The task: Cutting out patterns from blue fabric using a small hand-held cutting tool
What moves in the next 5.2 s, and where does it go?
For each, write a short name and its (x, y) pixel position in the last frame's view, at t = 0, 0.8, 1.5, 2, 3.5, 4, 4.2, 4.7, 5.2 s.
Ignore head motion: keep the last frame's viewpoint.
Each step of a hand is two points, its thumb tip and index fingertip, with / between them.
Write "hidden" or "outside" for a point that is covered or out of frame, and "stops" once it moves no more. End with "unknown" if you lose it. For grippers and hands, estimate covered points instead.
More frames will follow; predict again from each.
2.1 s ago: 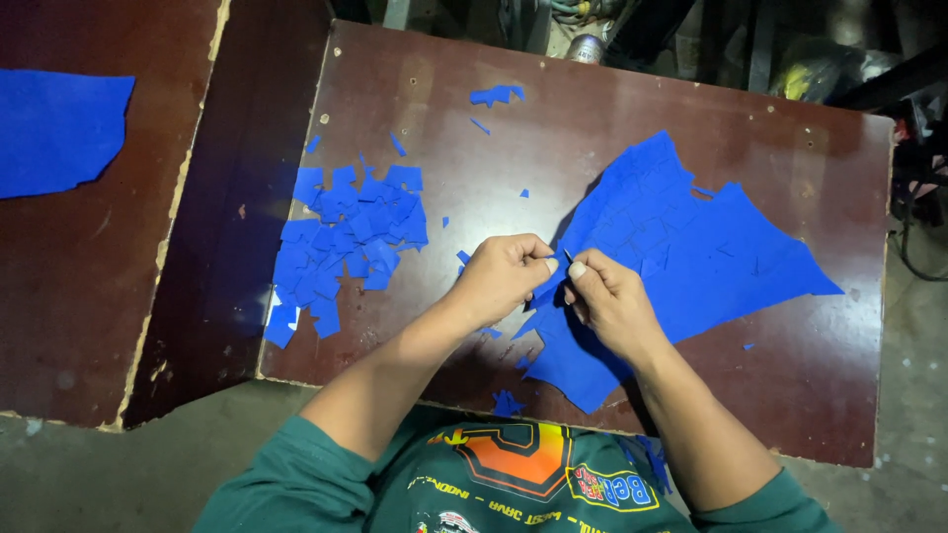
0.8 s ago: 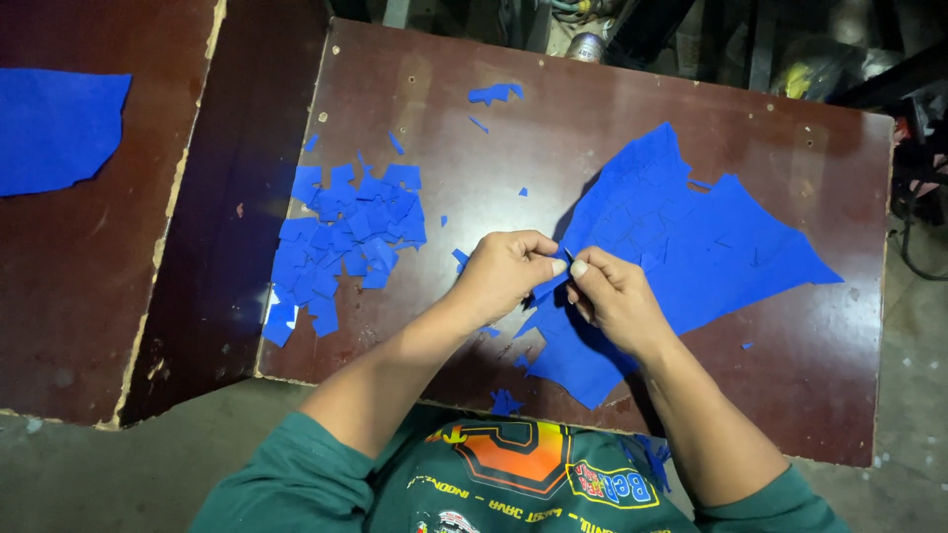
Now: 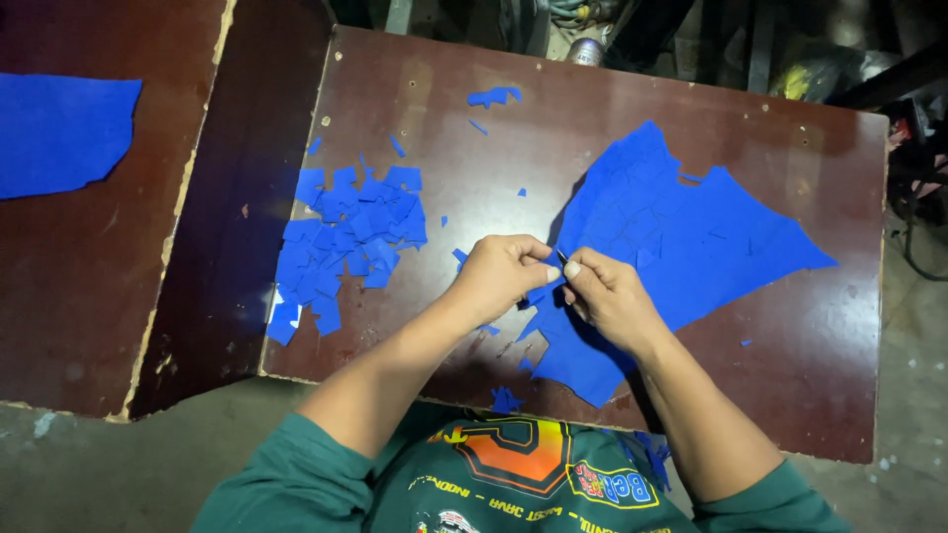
large marked blue fabric sheet: (667, 253) (686, 281) stops
small black thread snips: (567, 265) (595, 261) (604, 267) (615, 264) (592, 266) stops
small blue fabric patch: hidden (525, 259) (567, 273) (571, 259) (566, 232) stops
left hand: (546, 278)/(551, 261) (520, 256)/(525, 219) (563, 262)/(563, 249) (555, 251)/(555, 242) (568, 236)/(562, 240) (576, 239)/(567, 240) stops
right hand: (570, 265)/(566, 288) (600, 262)/(583, 265) (581, 278)/(588, 258) (595, 274)/(596, 256) (595, 273)/(574, 266) stops

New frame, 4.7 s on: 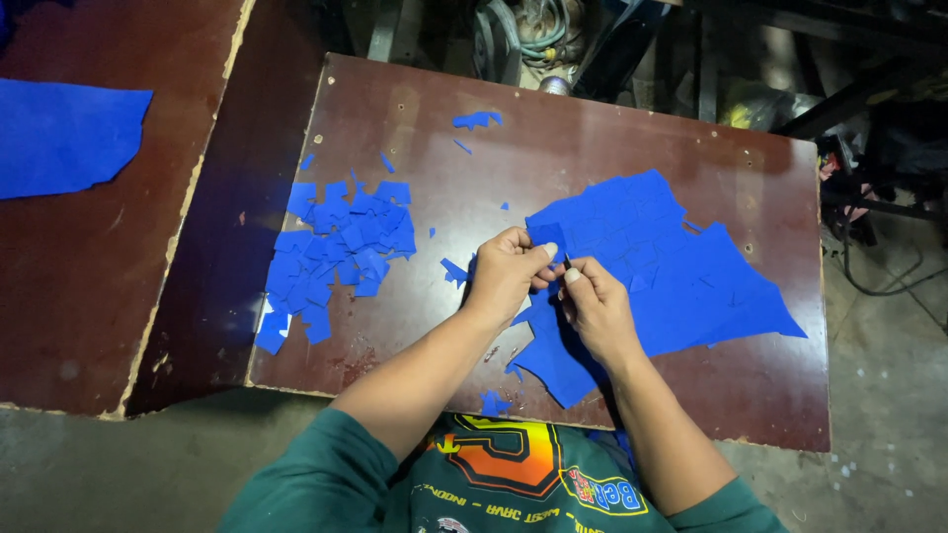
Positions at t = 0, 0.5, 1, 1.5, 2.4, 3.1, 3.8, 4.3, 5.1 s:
small black thread snips: (569, 268) (569, 268) (571, 267) (573, 269) (595, 264) (568, 279) (571, 284) (572, 277) (560, 280)
small blue fabric patch: (548, 243) (548, 243) (552, 245) (556, 248) (557, 261) (557, 242) stops
right hand: (573, 272)/(556, 276) (573, 273)/(557, 276) (574, 273)/(559, 278) (577, 272)/(560, 278) (601, 261)/(581, 255) (572, 284)/(551, 279) (571, 292)/(561, 275) (578, 283)/(559, 271) (564, 287)/(546, 289)

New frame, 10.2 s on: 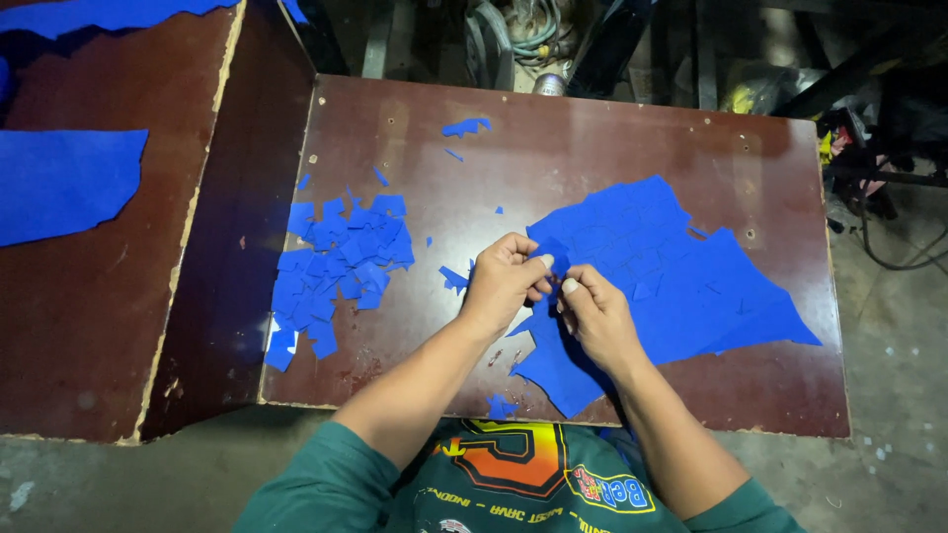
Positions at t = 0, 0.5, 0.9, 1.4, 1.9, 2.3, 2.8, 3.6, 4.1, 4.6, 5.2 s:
small black thread snips: (566, 280) (572, 276) (574, 274) (573, 274) (578, 271) (578, 270) (595, 267) (586, 271) (590, 290) (571, 284) (561, 285)
small blue fabric patch: (554, 258) (563, 266) (565, 265) (564, 261) (567, 264) (568, 269) (565, 284) (542, 271) (540, 268) (551, 269) (548, 271)
left hand: (548, 260)/(545, 256) (555, 269)/(550, 266) (559, 270)/(554, 270) (557, 263)/(556, 270) (560, 268)/(557, 274) (558, 272)/(559, 274) (552, 290)/(557, 276) (531, 265)/(540, 253) (544, 273)/(541, 251) (544, 268)/(544, 258) (538, 261)/(536, 255)
right hand: (569, 282)/(555, 288) (575, 281)/(561, 289) (578, 279)/(561, 279) (578, 278)/(560, 278) (581, 278)/(564, 277) (582, 277)/(566, 280) (577, 274)/(580, 258) (598, 264)/(571, 266) (597, 284)/(579, 279) (575, 289)/(558, 279) (566, 291)/(549, 289)

